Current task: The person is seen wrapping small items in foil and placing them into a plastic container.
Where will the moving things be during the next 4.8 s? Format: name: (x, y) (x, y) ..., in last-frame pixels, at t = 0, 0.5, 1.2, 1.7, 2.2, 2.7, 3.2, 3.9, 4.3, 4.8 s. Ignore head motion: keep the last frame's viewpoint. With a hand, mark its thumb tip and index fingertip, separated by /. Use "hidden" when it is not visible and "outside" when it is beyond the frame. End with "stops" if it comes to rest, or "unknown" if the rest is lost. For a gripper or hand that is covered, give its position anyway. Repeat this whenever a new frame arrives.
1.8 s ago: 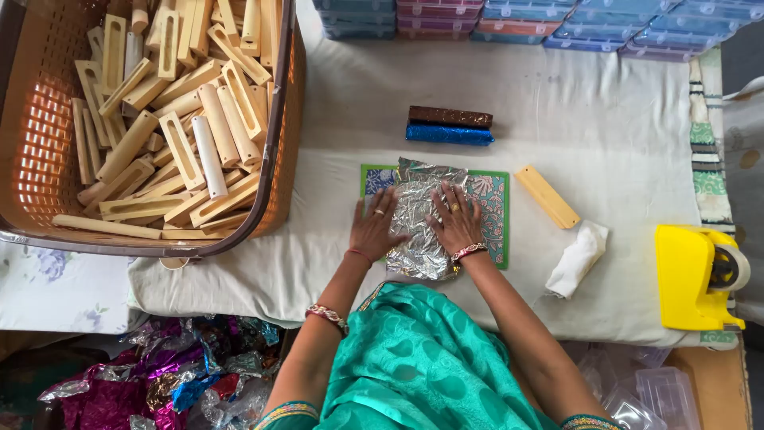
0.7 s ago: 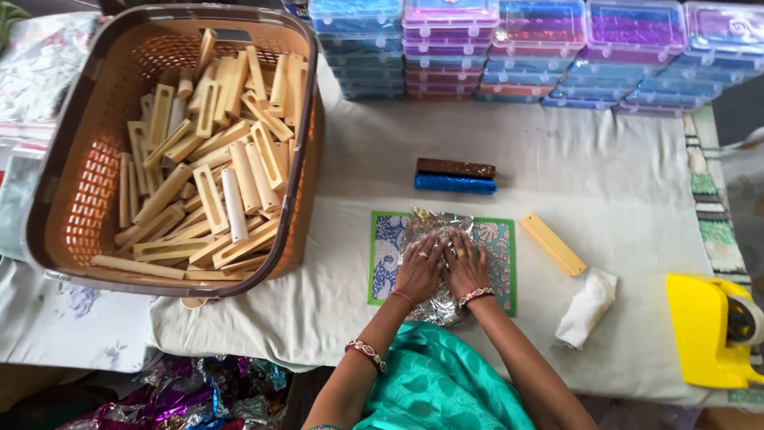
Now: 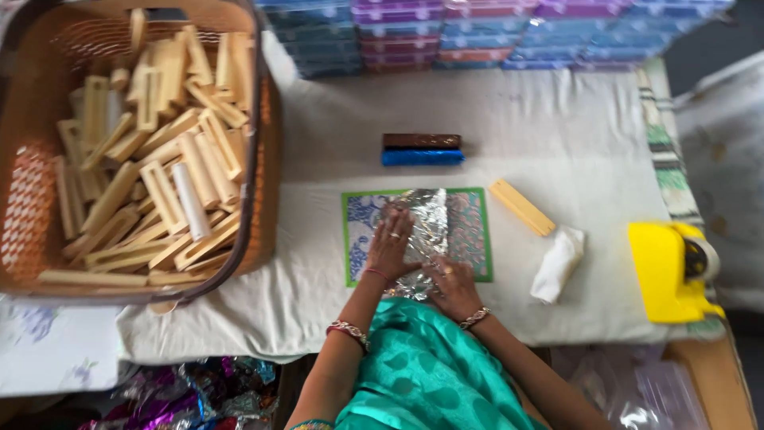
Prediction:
pale wooden block: (522, 208) (513, 206) (420, 223) (416, 207) (410, 215) (405, 213) (410, 216) (409, 216) (410, 213) (410, 210)
left hand: (425, 268)/(411, 217) (423, 269)/(407, 219) (426, 270)/(409, 224) (422, 273)/(397, 217) (413, 276)/(387, 230) (414, 276)/(388, 230) (413, 277)/(387, 229) (399, 255)/(381, 228) (384, 203)/(365, 185) (383, 209)/(368, 185)
right hand: (428, 292)/(428, 261) (516, 222)/(529, 198) (435, 234)/(431, 213) (428, 222)/(428, 197) (426, 227)/(420, 206) (424, 227)/(415, 205) (446, 194)/(447, 182) (432, 221)/(438, 200) (428, 219)/(435, 198) (427, 216)/(436, 196)

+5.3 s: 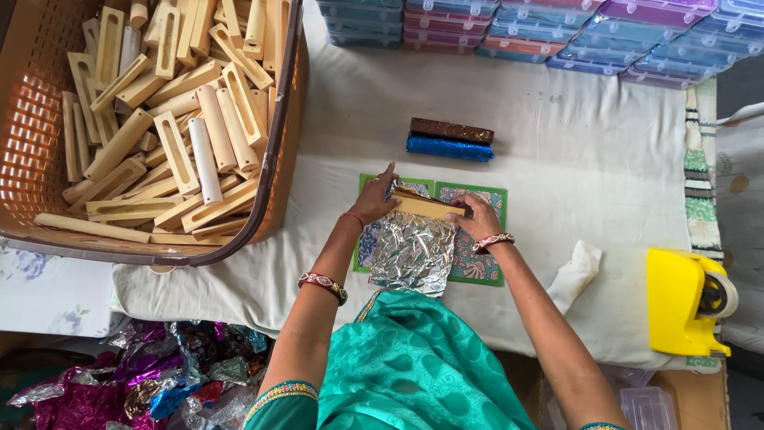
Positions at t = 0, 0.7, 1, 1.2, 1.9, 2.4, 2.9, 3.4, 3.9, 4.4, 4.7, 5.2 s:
left hand: (399, 201)/(391, 161) (397, 220)/(398, 214) (390, 225)/(397, 219) (391, 225)/(398, 219) (406, 218)/(398, 202) (411, 229)/(409, 209) (409, 234)/(404, 208) (406, 235)/(405, 196) (399, 226)/(400, 207) (392, 229)/(390, 202) (379, 229)/(387, 201) (400, 223)/(406, 204)
right hand: (443, 218)/(452, 205) (445, 235)/(452, 228) (453, 227)/(465, 220) (446, 220)/(453, 210) (449, 236)/(454, 233) (468, 217)/(478, 204) (446, 239)/(456, 220) (446, 238)/(457, 225) (445, 236)/(455, 209) (443, 238)/(449, 222) (442, 244)/(448, 223) (444, 236)/(451, 213)

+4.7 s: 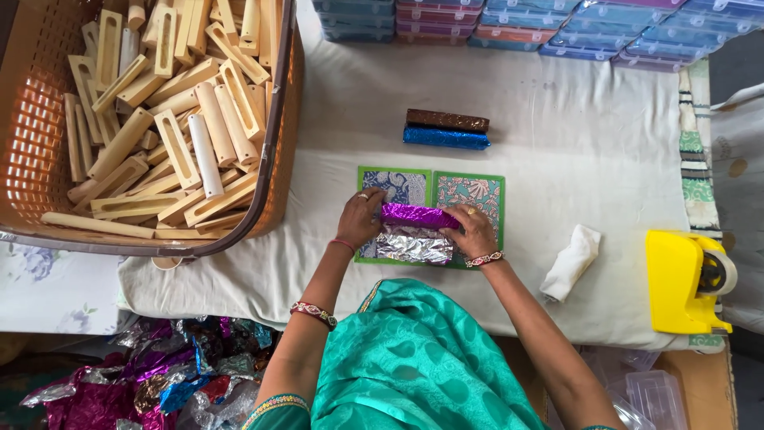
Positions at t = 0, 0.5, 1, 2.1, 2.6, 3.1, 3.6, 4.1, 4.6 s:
left hand: (377, 221)/(383, 192) (397, 214)/(402, 195) (389, 221)/(384, 193) (400, 215)/(401, 198) (389, 229)/(387, 212) (400, 229)/(399, 201) (401, 230)/(403, 210) (400, 244)/(403, 208) (398, 238)/(397, 224)
right hand: (439, 234)/(445, 212) (441, 225)/(447, 202) (442, 223)/(452, 207) (443, 215)/(448, 204) (437, 241)/(444, 218) (438, 241)/(444, 219) (453, 225)/(460, 209) (440, 251)/(444, 231) (396, 258)/(401, 223)

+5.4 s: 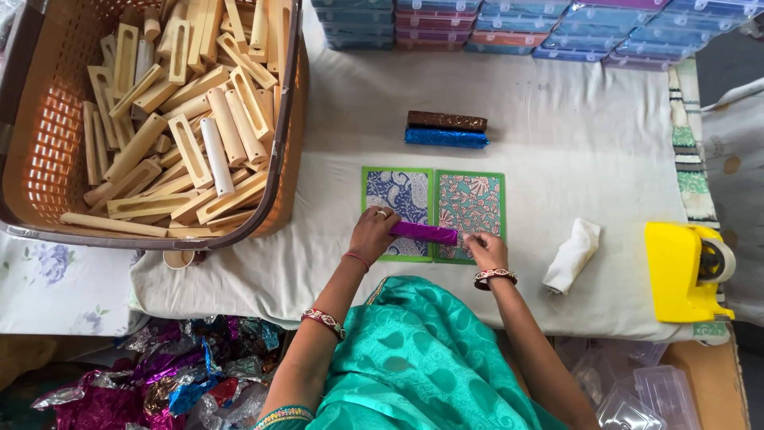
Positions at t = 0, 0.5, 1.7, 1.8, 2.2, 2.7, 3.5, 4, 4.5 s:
silver and magenta foil sheet: (425, 233) (425, 234) (455, 217) (463, 209) (434, 208) (438, 165) (449, 135) (456, 131) (456, 131)
left hand: (397, 236)/(399, 221) (395, 236)/(402, 214) (424, 212)/(433, 197) (434, 203)/(442, 190) (423, 211)/(420, 183) (397, 230)/(380, 200) (395, 231)/(383, 206) (394, 227)/(381, 201) (395, 225)/(382, 199)
right hand: (465, 234)/(467, 238) (458, 236)/(463, 238) (487, 223)/(489, 213) (500, 217)/(504, 204) (455, 224)/(452, 199) (458, 179)/(455, 157) (470, 155)/(480, 132) (467, 160)/(476, 146) (496, 227)/(500, 205)

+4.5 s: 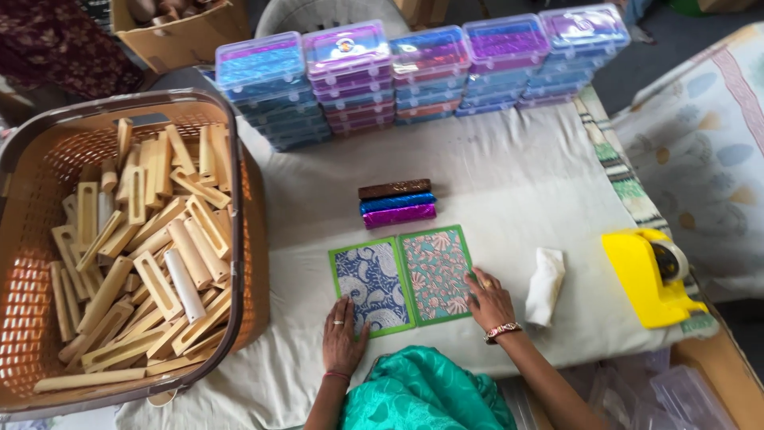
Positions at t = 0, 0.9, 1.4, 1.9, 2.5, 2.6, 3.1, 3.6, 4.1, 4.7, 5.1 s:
white cloth: (544, 287) (647, 273) (656, 309) (656, 309) (656, 309) (656, 309) (656, 309) (656, 309) (656, 309) (656, 309) (557, 258)
clear plastic box: hidden hidden hidden hidden (597, 327) (597, 327) (590, 386) outside (608, 369) (402, 316) (396, 284)
left hand: (368, 322)/(349, 299) (368, 324)/(353, 301) (378, 321)/(362, 299) (437, 314)/(431, 291) (299, 307)/(308, 301) (293, 310)/(302, 304) (298, 296)/(306, 295) (390, 304)/(394, 299) (423, 313)/(430, 313) (330, 314)/(362, 296) (369, 303)/(359, 291)
right hand: (469, 299)/(467, 277) (575, 304)/(593, 279) (509, 300)/(524, 280) (567, 345)/(585, 337) (452, 314)/(449, 298) (485, 324)/(483, 318) (623, 414)/(645, 412) outside (627, 406)/(636, 394) (407, 377)/(394, 334) (536, 271)/(563, 245)

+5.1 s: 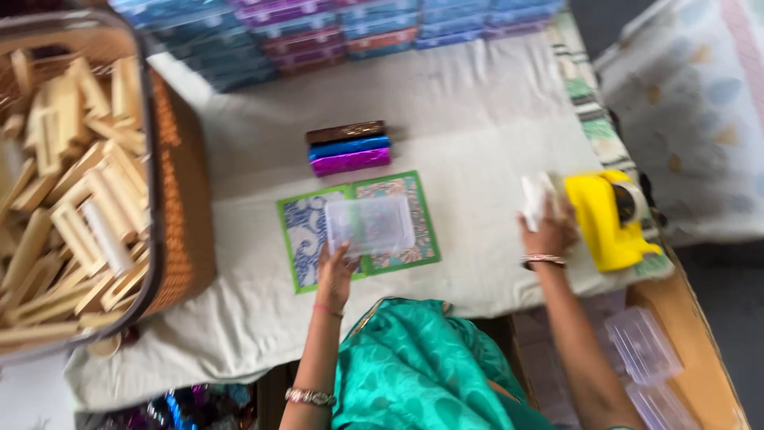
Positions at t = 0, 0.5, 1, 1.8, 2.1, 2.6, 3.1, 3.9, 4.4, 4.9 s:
white cloth: (540, 198) (405, 194) (377, 201) (329, 220) (356, 238) (371, 196) (373, 240) (363, 238) (456, 200) (435, 233)
clear plastic box: (370, 225) (392, 224) (385, 220) (389, 216) (383, 217) (379, 220) (385, 219) (416, 222) (410, 232) (386, 225)
left hand: (343, 246)/(334, 234) (384, 250)/(369, 234) (381, 252)/(365, 233) (371, 246)/(367, 232) (367, 237)/(368, 235) (374, 247)/(366, 236) (386, 249)/(366, 231) (401, 253)/(392, 240) (397, 240)/(382, 224) (355, 233)/(355, 225)
right hand: (518, 216)/(548, 190) (437, 216)/(425, 192) (423, 215)/(406, 203) (389, 235)/(371, 221) (418, 249)/(396, 238) (410, 218)/(391, 204) (416, 256)/(402, 242) (409, 251)/(387, 240) (469, 195)/(458, 174) (449, 230)/(443, 209)

